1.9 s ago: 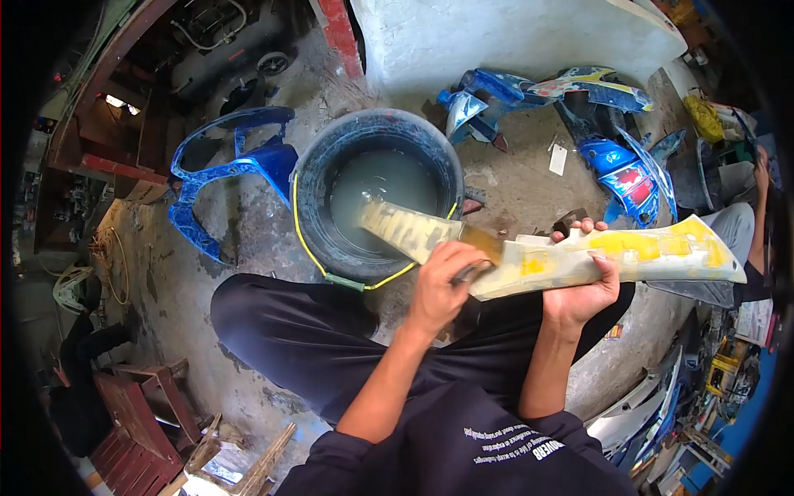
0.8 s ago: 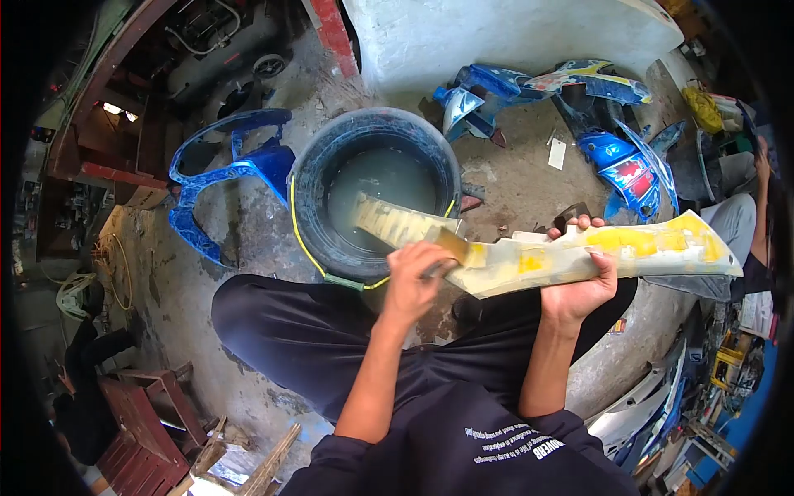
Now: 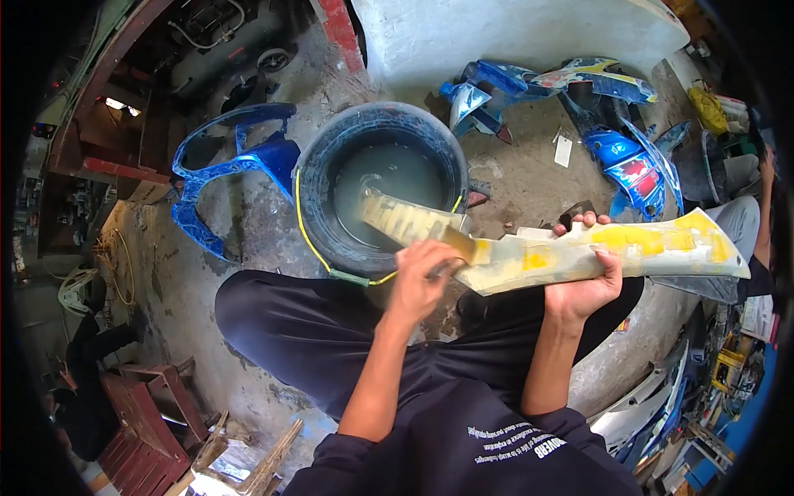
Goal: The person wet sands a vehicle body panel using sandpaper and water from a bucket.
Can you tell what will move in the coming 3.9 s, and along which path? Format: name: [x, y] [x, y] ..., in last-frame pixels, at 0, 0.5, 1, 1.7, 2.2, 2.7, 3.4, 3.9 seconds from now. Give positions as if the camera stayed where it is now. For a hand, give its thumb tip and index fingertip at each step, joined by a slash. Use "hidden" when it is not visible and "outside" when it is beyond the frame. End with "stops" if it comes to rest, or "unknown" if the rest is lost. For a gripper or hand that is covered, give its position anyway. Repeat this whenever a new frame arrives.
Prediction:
left hand: [456, 266]/[456, 257] [451, 259]/[451, 252] [463, 263]/[461, 257] [473, 268]/[472, 260] [458, 255]/[454, 248] [461, 273]/[465, 253] [450, 269]/[453, 249] [461, 275]/[460, 253]

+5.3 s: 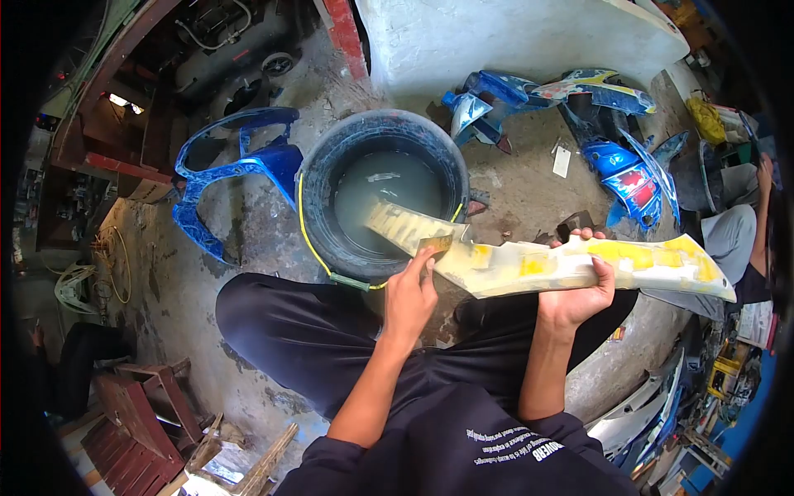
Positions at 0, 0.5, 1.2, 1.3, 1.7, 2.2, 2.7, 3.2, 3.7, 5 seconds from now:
brown piece of sandpaper: [434, 246] [474, 257] [443, 246] [480, 263] [472, 257] [476, 260] [438, 243] [480, 258] [450, 246] [470, 254]
left hand: [430, 270]/[433, 253] [456, 278]/[465, 260] [442, 266]/[446, 251] [470, 289]/[480, 269] [455, 276]/[462, 260] [468, 286]/[477, 268] [442, 271]/[446, 251] [466, 281]/[472, 262] [449, 270]/[452, 253] [473, 288]/[477, 263]

